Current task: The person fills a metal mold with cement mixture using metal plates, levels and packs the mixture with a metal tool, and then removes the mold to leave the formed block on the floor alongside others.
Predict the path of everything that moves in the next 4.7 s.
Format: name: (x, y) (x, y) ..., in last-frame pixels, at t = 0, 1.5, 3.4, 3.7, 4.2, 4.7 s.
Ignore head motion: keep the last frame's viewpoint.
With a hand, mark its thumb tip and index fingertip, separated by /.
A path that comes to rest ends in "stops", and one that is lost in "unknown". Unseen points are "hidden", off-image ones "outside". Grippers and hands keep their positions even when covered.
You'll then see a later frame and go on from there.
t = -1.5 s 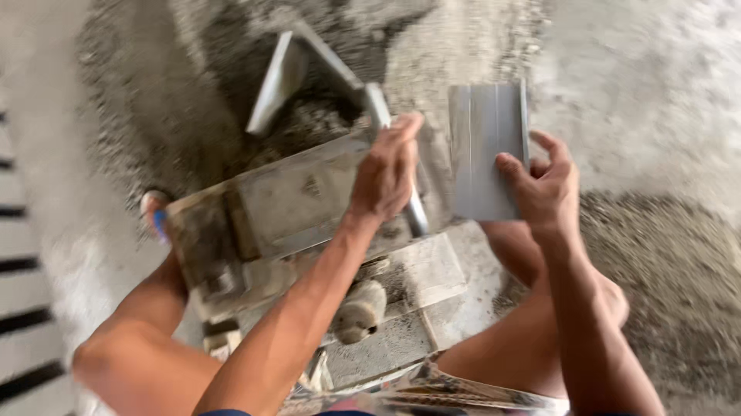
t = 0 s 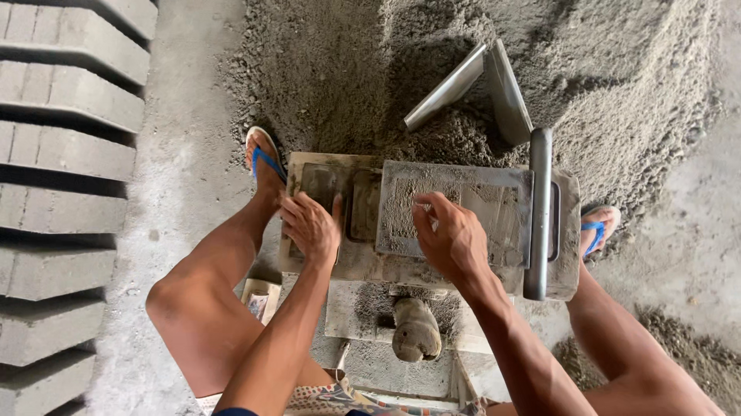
metal pipe: (538, 214) (536, 255) (475, 262) (478, 257) (478, 271) (478, 265)
metal press lid with grip: (317, 206) (472, 209) (453, 215) stops
left hand: (338, 200)/(303, 206) (492, 239)/(484, 193) (434, 260)/(428, 194) (436, 260)/(424, 194) (425, 263)/(422, 196) (428, 260)/(420, 195)
right hand: (418, 213)/(417, 207) (556, 279)/(562, 264) (467, 233)/(465, 251) (469, 237)/(462, 256) (474, 242)/(465, 260) (471, 244)/(460, 264)

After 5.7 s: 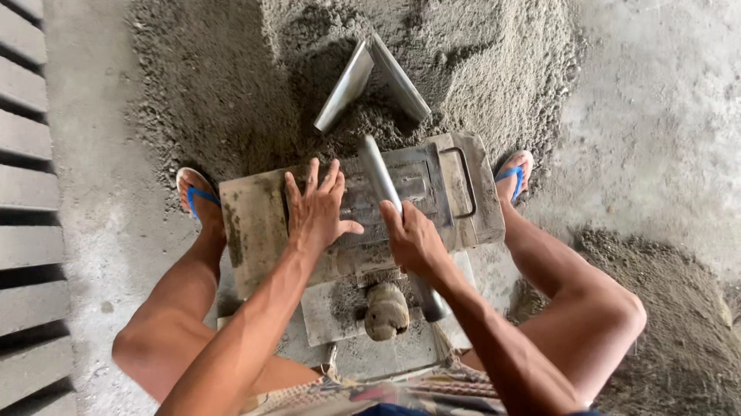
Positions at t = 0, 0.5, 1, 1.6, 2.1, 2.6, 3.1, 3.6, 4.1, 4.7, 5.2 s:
metal pipe: (401, 229) (481, 212) (470, 173) stops
metal mold with handles: (376, 196) (376, 196) (376, 199) (383, 216) (379, 273) (397, 306) (383, 294) stops
metal press lid with grip: (376, 193) (380, 192) (377, 197) (383, 217) (380, 278) (406, 343) (393, 342) (402, 309) (324, 242) (257, 227) (256, 217)
left hand: (367, 237)/(342, 181) (333, 185)/(309, 171) (286, 174)/(287, 192) (287, 209)/(295, 230) (326, 211)/(316, 215) (316, 297)/(319, 319) (321, 310)/(323, 321) (418, 340)/(400, 301) (349, 275)/(322, 250) (279, 229)/(243, 230) (314, 290)/(326, 296)
right hand: (382, 215)/(391, 241) (463, 194)/(458, 222) (472, 190)/(482, 178) (437, 149)/(435, 154) (477, 275)/(469, 279) (470, 264)/(468, 271) (466, 275)/(466, 275) (448, 327)/(450, 291) (353, 258)/(346, 221) (313, 221)/(299, 193) (457, 281)/(435, 282)

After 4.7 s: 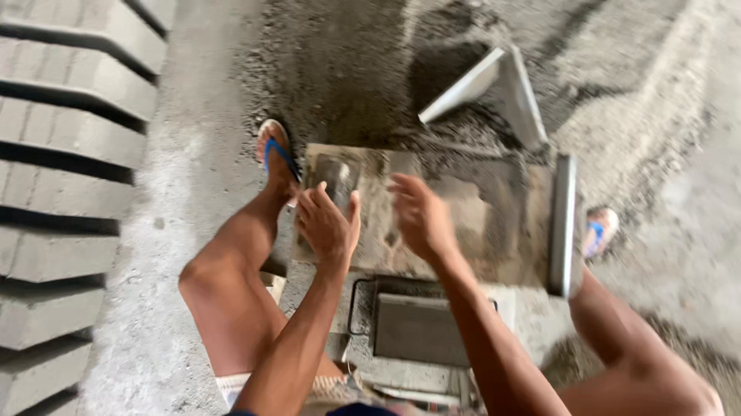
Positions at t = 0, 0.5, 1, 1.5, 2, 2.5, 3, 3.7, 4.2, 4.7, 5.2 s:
metal press lid with grip: (330, 199) (346, 191) stops
cement block: (419, 327) (427, 322) (437, 222) hidden hidden hidden hidden outside outside outside outside
left hand: (360, 207)/(327, 196) (375, 278)/(377, 288) (304, 163)/(352, 173) unknown
right hand: (406, 210)/(400, 178) (515, 323)/(488, 315) (521, 155)/(488, 167) unknown

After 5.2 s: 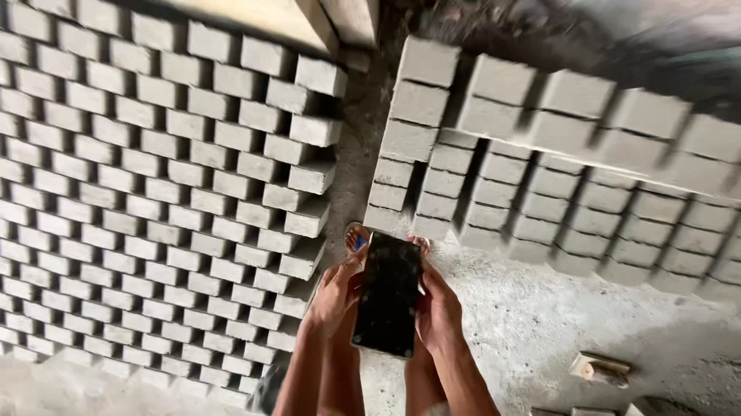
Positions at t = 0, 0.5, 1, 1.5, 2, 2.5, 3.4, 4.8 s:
black rectangular base plate: (388, 295) outside outside outside outside outside outside outside
left hand: (348, 262)/(358, 245) outside/(517, 413) outside outside outside outside outside (600, 415)/(579, 407)
right hand: (424, 274)/(418, 258) outside outside outside outside outside outside outside

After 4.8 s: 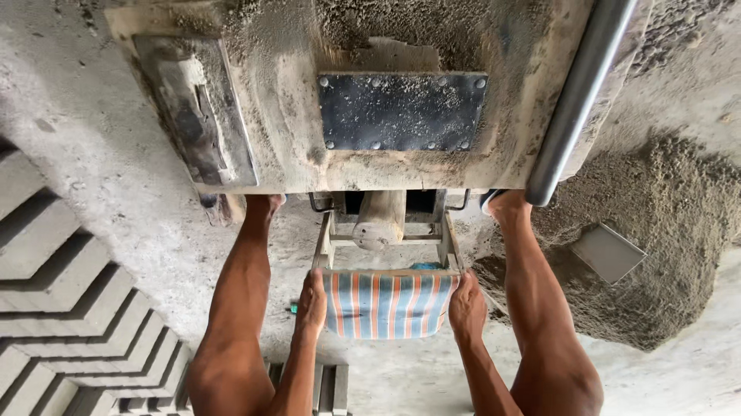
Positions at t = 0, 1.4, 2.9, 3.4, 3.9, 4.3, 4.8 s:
metal mold with handles: (389, 206) (389, 206) (410, 104) stops
folding stool with striped seat: (388, 303) (377, 248) (377, 248) hidden hidden hidden hidden
left hand: (266, 225)/(287, 220) (341, 201)/(337, 195) (224, 74)/(255, 89) outside unknown
right hand: (469, 277)/(468, 275) (462, 238)/(457, 225) (603, 60)/(568, 68) outside outside outside outside

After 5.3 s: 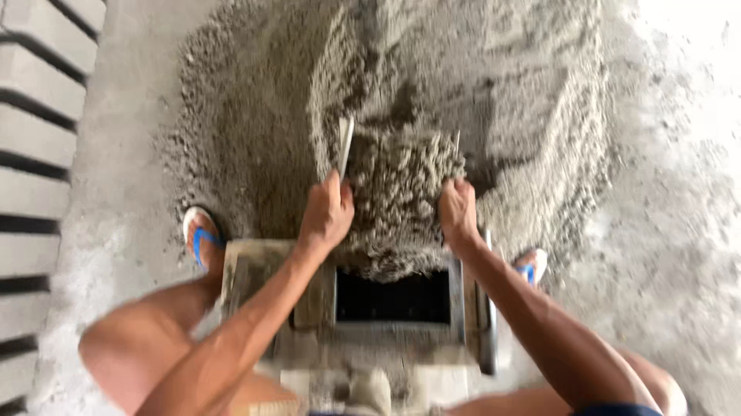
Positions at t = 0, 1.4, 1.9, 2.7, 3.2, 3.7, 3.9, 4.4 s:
metal scooping plate: (344, 159) (353, 189) (331, 193) (351, 256) (392, 264) (270, 277) (273, 273) (365, 181)
metal scooping plate: (456, 168) (428, 253) (389, 234) (403, 260) (404, 377) (522, 322) (501, 302) (433, 176)
left hand: (348, 201)/(343, 189) (348, 228)/(363, 211) (324, 198)/(316, 187) (341, 320)/(336, 291) (354, 295)/(364, 275) (272, 317)/(279, 282) (278, 289)/(274, 275) (352, 204)/(347, 197)
right hand: (454, 195)/(440, 202) (465, 266)/(450, 262) (404, 225)/(399, 218) (439, 309)/(408, 295) (452, 357)/(429, 350) (521, 341)/(522, 348) (493, 321)/(496, 339) (446, 211)/(460, 188)

